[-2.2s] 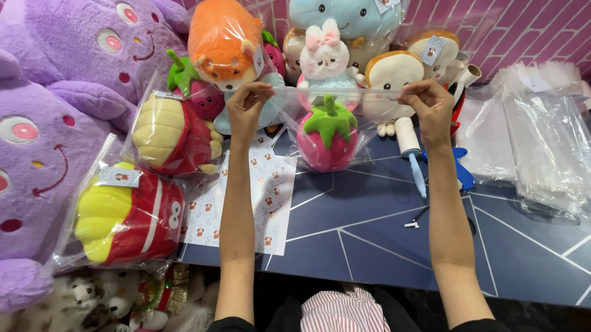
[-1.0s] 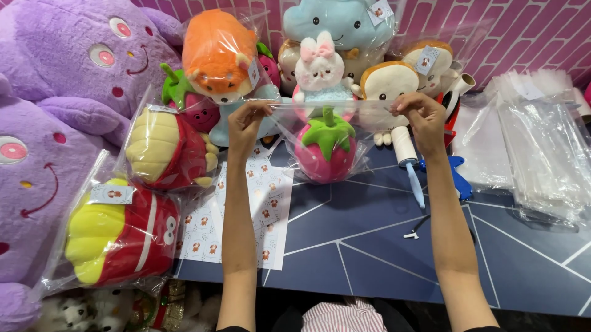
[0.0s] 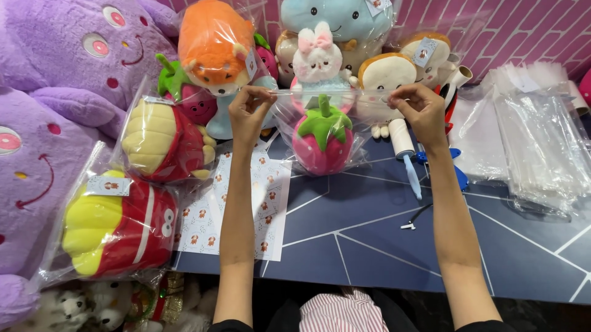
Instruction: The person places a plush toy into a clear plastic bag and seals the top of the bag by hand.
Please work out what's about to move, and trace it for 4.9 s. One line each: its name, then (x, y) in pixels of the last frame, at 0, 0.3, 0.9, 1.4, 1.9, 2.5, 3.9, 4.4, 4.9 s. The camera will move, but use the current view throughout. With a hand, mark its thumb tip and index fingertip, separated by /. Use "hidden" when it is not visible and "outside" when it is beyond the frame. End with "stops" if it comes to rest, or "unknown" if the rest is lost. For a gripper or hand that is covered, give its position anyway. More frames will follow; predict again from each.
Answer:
left hand: (277, 96)/(270, 97) (274, 93)/(266, 93) (272, 96)/(269, 92) (271, 97)/(268, 95) (268, 101)/(272, 103) (268, 97)/(274, 92) stops

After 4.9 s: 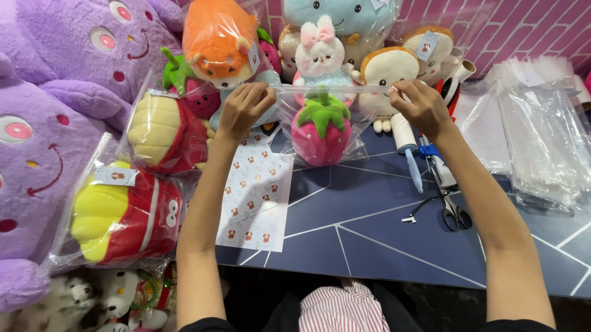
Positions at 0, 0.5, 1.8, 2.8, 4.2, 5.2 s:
left hand: (266, 86)/(267, 96) (266, 90)/(270, 100) (275, 98)/(274, 98) (277, 90)/(276, 94) (272, 89)/(274, 94) (264, 90)/(263, 93)

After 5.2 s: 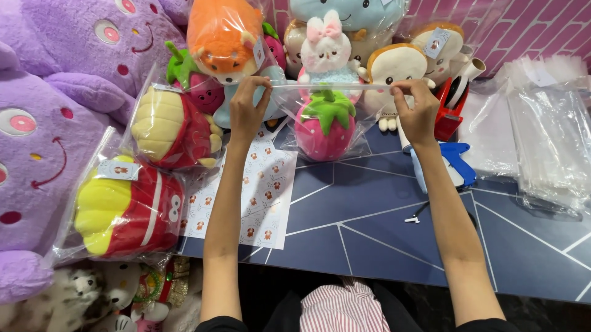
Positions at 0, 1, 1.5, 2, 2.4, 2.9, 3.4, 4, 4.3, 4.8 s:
left hand: (270, 87)/(268, 90) (271, 83)/(273, 79) (337, 93)/(338, 74) (361, 85)/(357, 85) (357, 87)/(354, 87) (354, 85)/(351, 85) stops
right hand: (395, 84)/(393, 87) (395, 85)/(394, 85) (396, 87)/(394, 87) (395, 87)/(394, 86) (397, 94)/(414, 65) (457, 110)/(457, 111) (452, 108)/(449, 108) (448, 115)/(445, 118) (449, 119)/(445, 120) (458, 108)/(462, 106)

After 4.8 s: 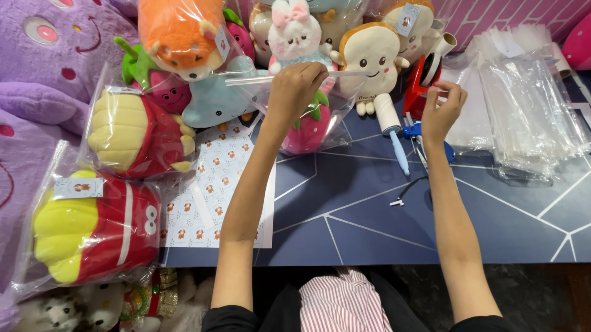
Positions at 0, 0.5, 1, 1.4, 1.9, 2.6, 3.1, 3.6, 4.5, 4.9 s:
piece of clear tape: (438, 88) (351, 80) (342, 79) (339, 78) (340, 77) hidden hidden hidden hidden hidden
left hand: (325, 73)/(322, 74) (324, 76)/(321, 76) (323, 76)/(322, 76) (323, 76)/(321, 77) (323, 75)/(317, 82) (324, 75)/(319, 80) (323, 73)/(318, 79) (330, 79)/(322, 77) (269, 87)/(267, 80) (267, 85)/(265, 86)
right hand: (434, 88)/(437, 87) (340, 94)/(363, 61) (330, 87)/(352, 64) (334, 86)/(348, 66) (331, 80)/(347, 65) (332, 78)/(349, 58) (332, 75)/(337, 75) (328, 76)/(333, 78) (335, 69)/(339, 69) (335, 70)/(338, 72)

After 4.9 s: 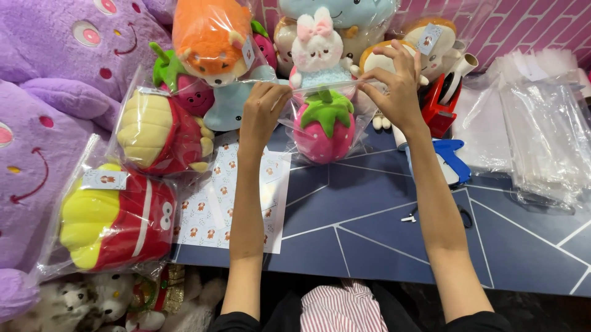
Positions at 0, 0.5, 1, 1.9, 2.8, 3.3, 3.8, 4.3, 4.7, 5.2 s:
left hand: (290, 94)/(288, 94) (292, 99)/(290, 99) (296, 106)/(295, 97) (297, 100)/(292, 102) (296, 99)/(292, 102) (294, 98)/(291, 101) stops
right hand: (357, 83)/(360, 85) (315, 103)/(316, 87) (310, 95)/(315, 93) (447, 76)/(445, 68) (448, 104)/(447, 112) (449, 109)/(451, 111) (444, 118)/(444, 121) (450, 121)/(451, 123) (457, 111)/(457, 114) (363, 93)/(373, 67)

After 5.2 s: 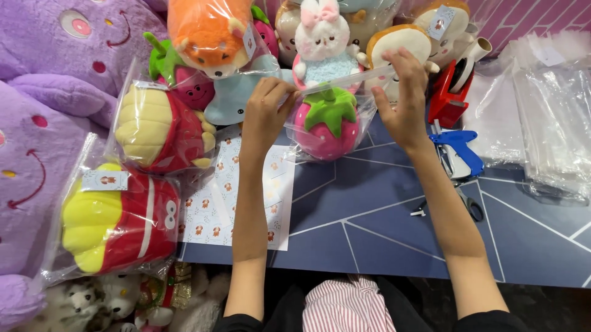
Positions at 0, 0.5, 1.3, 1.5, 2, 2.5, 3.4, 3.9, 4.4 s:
right hand: (376, 84)/(388, 56) (337, 91)/(329, 46) (341, 79)/(332, 50) (340, 78)/(330, 54) (338, 73)/(328, 48) (352, 77)/(353, 68) (315, 115)/(330, 74) (310, 111)/(325, 75) (308, 107)/(322, 76)

